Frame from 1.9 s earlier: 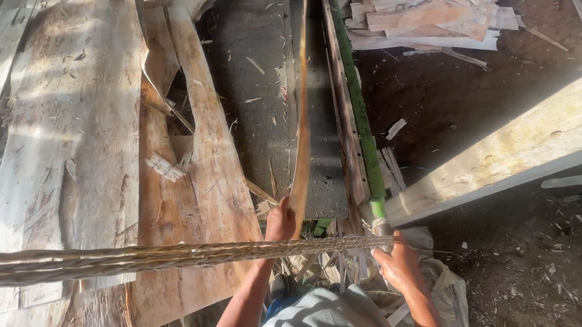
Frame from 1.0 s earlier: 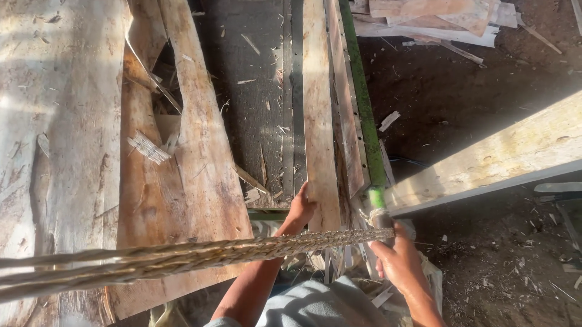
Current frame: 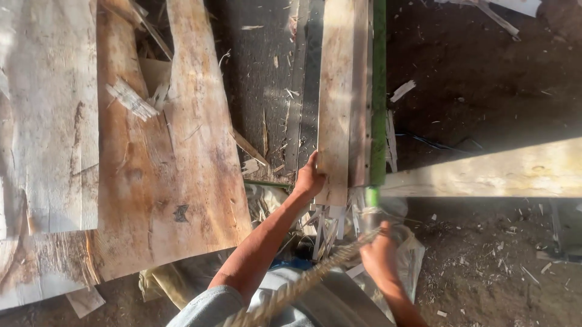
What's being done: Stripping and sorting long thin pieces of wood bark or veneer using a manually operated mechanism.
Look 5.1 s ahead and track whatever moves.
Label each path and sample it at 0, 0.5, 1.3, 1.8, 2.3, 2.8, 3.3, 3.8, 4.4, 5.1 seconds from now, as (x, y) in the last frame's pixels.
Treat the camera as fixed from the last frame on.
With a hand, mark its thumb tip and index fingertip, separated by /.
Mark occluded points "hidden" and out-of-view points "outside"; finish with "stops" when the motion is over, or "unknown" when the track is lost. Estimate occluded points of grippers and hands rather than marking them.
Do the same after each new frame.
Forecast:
long narrow pale veneer strip: (336, 91) (332, 86) (308, 115) (310, 119) (290, 102) (229, 125) (230, 117) (138, 119) (144, 96) (170, 102)
green cutter blade lever with metal handle: (375, 91) (373, 85) (373, 116) (377, 104) (377, 104) (377, 104) (359, 82) (357, 84) (331, 83) (331, 95)
thin wood sliver: hidden hidden (333, 154) (340, 160) (428, 132) hidden hidden hidden hidden hidden
left hand: (324, 174)/(316, 148) (320, 176)/(312, 150) (289, 197)/(287, 180) (291, 203)/(292, 194) (255, 205)/(256, 191) (194, 197)/(209, 192) (206, 152)/(219, 155) (104, 138)/(102, 132) (137, 95)/(127, 95) (162, 98)/(158, 96)
right hand: (361, 235)/(373, 225) (355, 232)/(371, 220) (367, 240)/(364, 226) (323, 200)/(320, 189) (325, 271)/(325, 269) (319, 240)/(321, 239) (376, 243)/(366, 230) (356, 248)/(365, 219) (351, 244)/(365, 223) (333, 246)/(352, 225)

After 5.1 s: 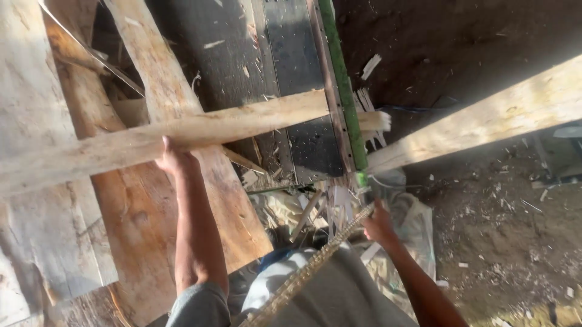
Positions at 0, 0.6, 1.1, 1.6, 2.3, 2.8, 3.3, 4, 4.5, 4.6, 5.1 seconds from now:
long narrow pale veneer strip: (173, 136) (179, 191) (173, 241) outside hidden hidden hidden hidden hidden hidden hidden
green cutter blade lever with metal handle: (340, 82) (366, 82) hidden hidden hidden outside stops
wide pale veneer sheet with split end: (27, 118) (27, 118) (27, 118) (27, 118) (27, 118) (27, 118) (20, 125) outside outside outside outside
left hand: (165, 135)/(159, 135) (179, 192)/(172, 184) (187, 244)/(172, 239) outside outside outside/(13, 322) outside outside outside outside (7, 277)/(23, 277)
right hand: (367, 218)/(376, 194) (424, 201)/(400, 198) unknown

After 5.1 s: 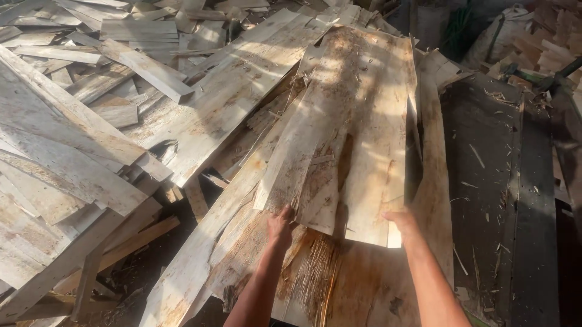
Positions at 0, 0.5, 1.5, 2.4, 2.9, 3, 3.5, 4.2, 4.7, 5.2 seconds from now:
wide pale veneer sheet with split end: (350, 123) (362, 105) (374, 110) (374, 110) (374, 110) (374, 110) (374, 110) (364, 104) (358, 104) (351, 96)
long ragged veneer sheet with pointed end: (227, 200) (227, 200) (227, 200) (227, 200) (227, 200) (227, 200) (227, 200) (227, 200) (239, 184) (253, 175)
orange-brown forked veneer sheet: (382, 272) (382, 272) (411, 252) (434, 244) (417, 248) (415, 251) (416, 242) (403, 248) stops
left hand: (287, 204)/(291, 211) (316, 200)/(322, 201) (351, 208)/(342, 185) (388, 202)/(375, 183) (396, 215)/(376, 183) (397, 218)/(378, 185) (382, 240)/(383, 214) (243, 210)/(213, 211) (236, 192)/(230, 204) (255, 199)/(238, 186)
right hand: (384, 212)/(384, 206) (400, 154)/(409, 143) (442, 218)/(458, 213) (472, 181)/(477, 185) (447, 192)/(452, 185) (458, 199)/(459, 196) (454, 201)/(470, 188) (392, 183)/(389, 187) (387, 181)/(387, 175) (387, 161)/(390, 153)

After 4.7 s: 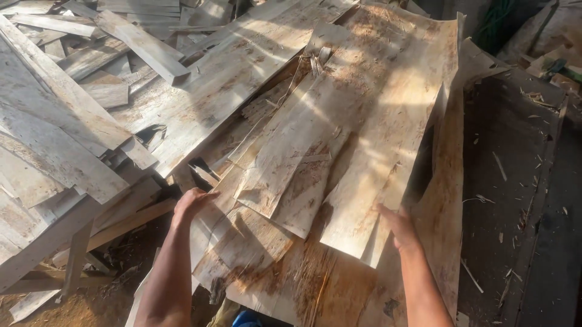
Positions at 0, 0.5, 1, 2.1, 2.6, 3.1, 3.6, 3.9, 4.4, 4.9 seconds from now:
wide pale veneer sheet with split end: (359, 118) (353, 108) (355, 101) (389, 108) (425, 104) (457, 158) (524, 210) (500, 244) (520, 261) outside
long ragged veneer sheet with pointed end: (223, 186) (246, 179) (260, 174) (318, 161) (362, 137) (321, 164) (286, 166) (274, 156) (313, 148) (313, 148)
left hand: (218, 194)/(212, 205) (239, 202)/(225, 186) (242, 194)/(247, 188) (305, 168)/(309, 166) (351, 128)/(355, 121) (299, 173)/(308, 169) (273, 196)/(281, 188) (270, 178)/(268, 155) (360, 292)/(348, 261) outside
right hand: (380, 206)/(381, 198) (383, 185)/(387, 176) (389, 165)/(395, 157) (369, 183)/(378, 180) (429, 160)/(427, 157) (435, 242)/(445, 246) (580, 315)/(574, 307) outside outside outside

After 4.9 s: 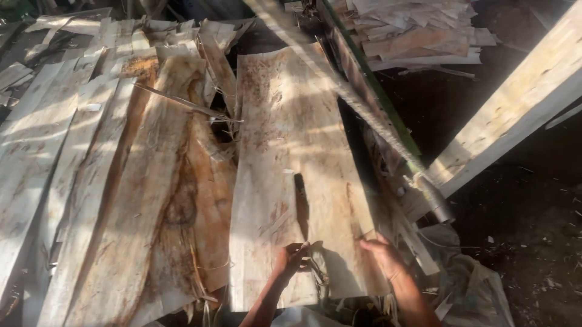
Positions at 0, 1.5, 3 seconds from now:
green cutter blade lever with metal handle: (371, 91) (375, 83) (385, 87)
wide pale veneer sheet with split end: (296, 159) (311, 170) (310, 180)
left hand: (306, 244)/(309, 247) (365, 268)/(358, 260) (278, 237)/(271, 232)
right hand: (362, 240)/(369, 229) (431, 207)/(429, 200) (397, 246)/(401, 241)

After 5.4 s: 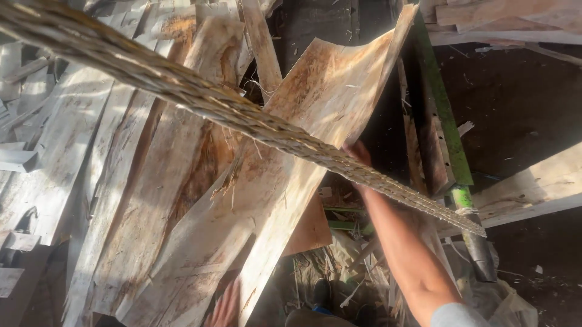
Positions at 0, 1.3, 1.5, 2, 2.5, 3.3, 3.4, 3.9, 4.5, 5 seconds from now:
wide pale veneer sheet with split end: (273, 173) (251, 168) (247, 168) (233, 153) (228, 177) stops
thin bent veneer strip: (387, 68) (369, 101) (428, 81) (389, 133) (406, 214) (393, 288) (427, 281) (419, 253) (260, 291) (244, 221)
tapered orange veneer strip: (262, 50) (262, 50) (262, 50) (262, 50) (262, 50) (339, 168) (336, 176) (363, 206) (372, 229) hidden
right hand: (346, 145)/(346, 146) (391, 161)/(385, 160) (444, 139)/(431, 143) (377, 196)/(374, 207) (400, 232)/(397, 237) (399, 277)/(394, 283) (453, 273)/(439, 281) (451, 270)/(443, 271) outside (276, 196)/(266, 194)

